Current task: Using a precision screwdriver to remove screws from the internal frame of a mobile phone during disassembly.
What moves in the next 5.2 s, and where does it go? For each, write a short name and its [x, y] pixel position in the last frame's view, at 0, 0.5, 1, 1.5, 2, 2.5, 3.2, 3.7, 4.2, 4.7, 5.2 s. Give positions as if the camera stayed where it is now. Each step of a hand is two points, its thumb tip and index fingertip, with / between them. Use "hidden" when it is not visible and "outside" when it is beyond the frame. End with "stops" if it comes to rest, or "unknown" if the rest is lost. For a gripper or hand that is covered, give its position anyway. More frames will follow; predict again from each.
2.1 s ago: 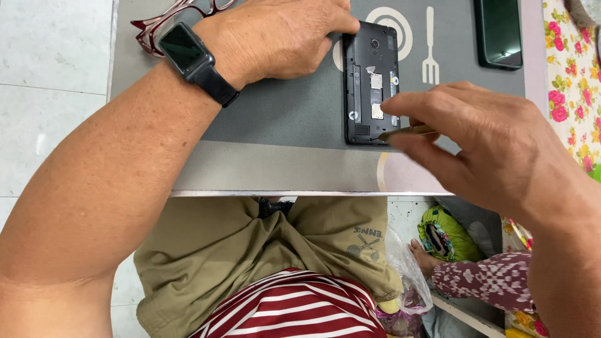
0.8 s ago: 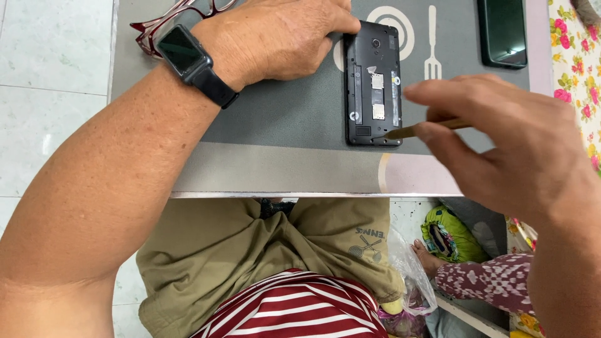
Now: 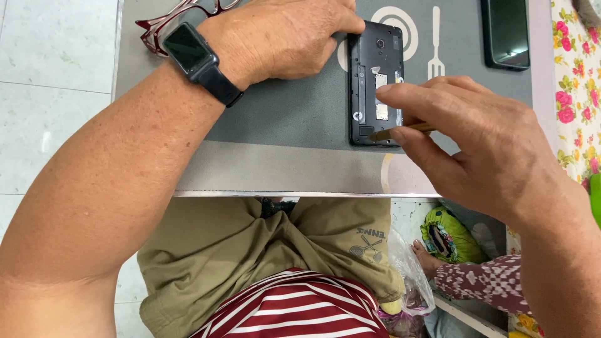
brass precision screwdriver: [404, 131] [405, 132] [398, 131] [398, 131] [424, 118] [442, 129] [439, 134] [437, 131] [437, 131] [439, 131] [459, 129]
right hand: [398, 124]/[386, 97] [382, 125]/[380, 104] [393, 115]/[371, 102] [396, 118]/[371, 101] [422, 111]/[409, 74] [447, 120]/[436, 84] [438, 128]/[419, 97] [424, 122]/[413, 101] [426, 126]/[416, 100] [429, 123]/[418, 102] [455, 120]/[457, 83]

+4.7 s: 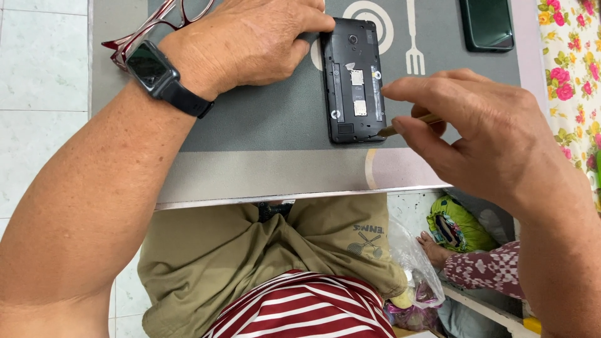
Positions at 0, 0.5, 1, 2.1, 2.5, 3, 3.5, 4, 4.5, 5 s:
brass precision screwdriver: [413, 123] [435, 119] [432, 123] [428, 121] [428, 121] [438, 100] [432, 100] [426, 93] stops
left hand: [300, 39]/[313, 42] [296, 40]/[313, 42] [300, 38]/[316, 40] [297, 39]/[314, 41] [298, 39]/[313, 42] [296, 38]/[320, 37] [297, 40]/[321, 35] stops
right hand: [403, 115]/[389, 95] [431, 110]/[426, 73] [430, 113]/[423, 83] [431, 120]/[414, 84] [432, 122]/[413, 85] [444, 97]/[442, 53] [433, 96]/[429, 53] [411, 83]/[414, 53] [418, 81]/[411, 50] [421, 81]/[418, 47]

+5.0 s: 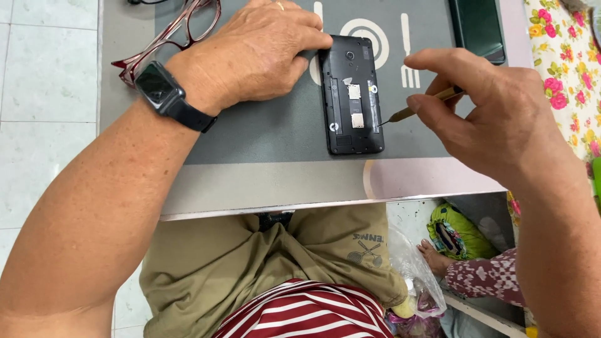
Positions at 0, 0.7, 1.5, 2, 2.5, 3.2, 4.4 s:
brass precision screwdriver: [424, 105] [438, 79] [422, 52] [421, 50] [414, 44] stops
left hand: [297, 57]/[326, 50] [329, 60]/[328, 33] [336, 84]/[329, 41] stops
right hand: [417, 97]/[413, 65] [432, 69]/[434, 33] [419, 41]/[417, 3] [420, 40]/[417, 5] [404, 33]/[403, 9] [406, 38]/[403, 8] [401, 38]/[397, 7]

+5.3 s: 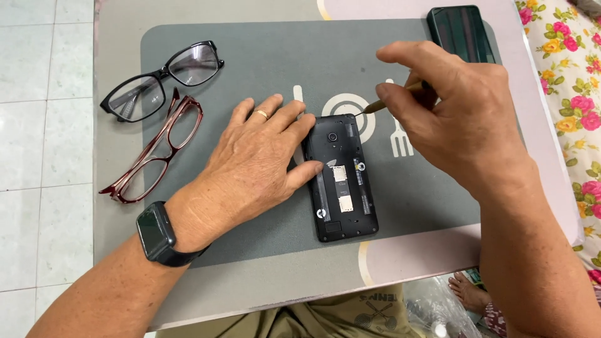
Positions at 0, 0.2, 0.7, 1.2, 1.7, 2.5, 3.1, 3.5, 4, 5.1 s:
brass precision screwdriver: [394, 96] [392, 98] [382, 93] [379, 91] [385, 89] [376, 92] [377, 96] [373, 98] [364, 96] [363, 93]
left hand: [318, 166]/[309, 124] [318, 167]/[308, 124] [318, 167]/[309, 124] [319, 167]/[308, 123] [318, 166]/[309, 123] [319, 167]/[310, 123] [319, 167]/[305, 129] [318, 168]/[298, 126] [316, 169]/[292, 134] [317, 168]/[291, 138]
right hand: [385, 85]/[383, 58] [382, 87]/[379, 60] [359, 81]/[363, 60] [366, 86]/[352, 51] [364, 69]/[374, 58] [369, 85]/[352, 47] [368, 89]/[354, 52] [367, 92]/[350, 58] [360, 93]/[333, 56] [361, 93]/[338, 54]

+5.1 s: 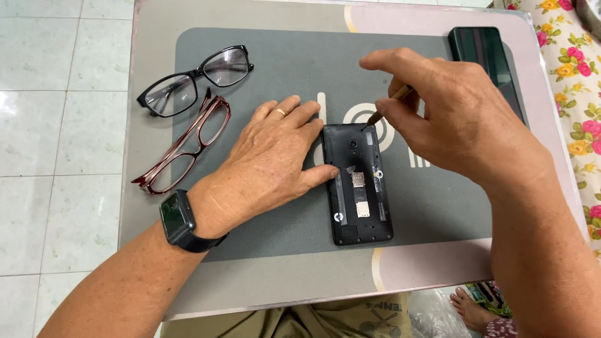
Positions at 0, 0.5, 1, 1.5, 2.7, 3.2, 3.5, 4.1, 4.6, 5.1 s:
brass precision screwdriver: [389, 103] [389, 104] [389, 104] [389, 105] [355, 104] [349, 100] [347, 103] [345, 102] [385, 135] [369, 150]
left hand: [336, 173]/[312, 142] [336, 173]/[313, 139] [336, 174]/[313, 139] [336, 172]/[314, 137] [337, 174]/[314, 142] [336, 173]/[313, 144] [336, 174]/[316, 145] [297, 143]/[294, 145] [297, 146]/[299, 145] [306, 152]/[328, 127]
right hand: [387, 103]/[368, 65] [388, 104]/[364, 66] [385, 104]/[368, 66] [385, 106]/[366, 68] [353, 103]/[330, 63] [345, 100]/[320, 63] [344, 102]/[316, 67] [350, 98]/[314, 65] [383, 125]/[371, 85] [371, 142]/[355, 109]

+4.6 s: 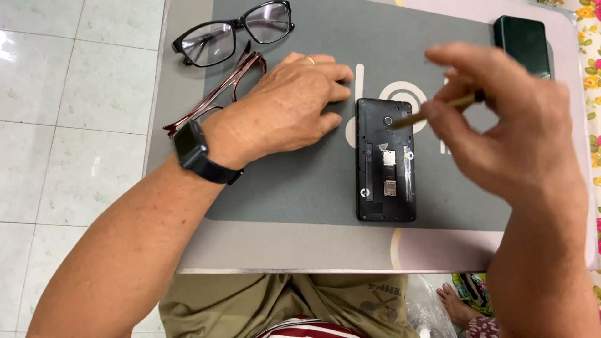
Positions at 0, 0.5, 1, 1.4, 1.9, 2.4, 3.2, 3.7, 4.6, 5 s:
brass precision screwdriver: [435, 111] [413, 126] [413, 127] [406, 124] [401, 123] [408, 128] [406, 137] [398, 140] stops
left hand: [330, 117]/[332, 116] [338, 124]/[364, 101] [338, 126]/[365, 103] [336, 124]/[365, 104] [338, 126]/[364, 104] [337, 125]/[364, 104] [339, 127]/[365, 104] stops
right hand: [432, 101]/[431, 55] [416, 118]/[408, 80] [416, 117]/[407, 84] [401, 120]/[388, 88] [400, 122]/[376, 89] [408, 124]/[388, 93] [401, 131]/[385, 104] [394, 131]/[370, 107] [383, 128]/[377, 107] [389, 132]/[371, 103]

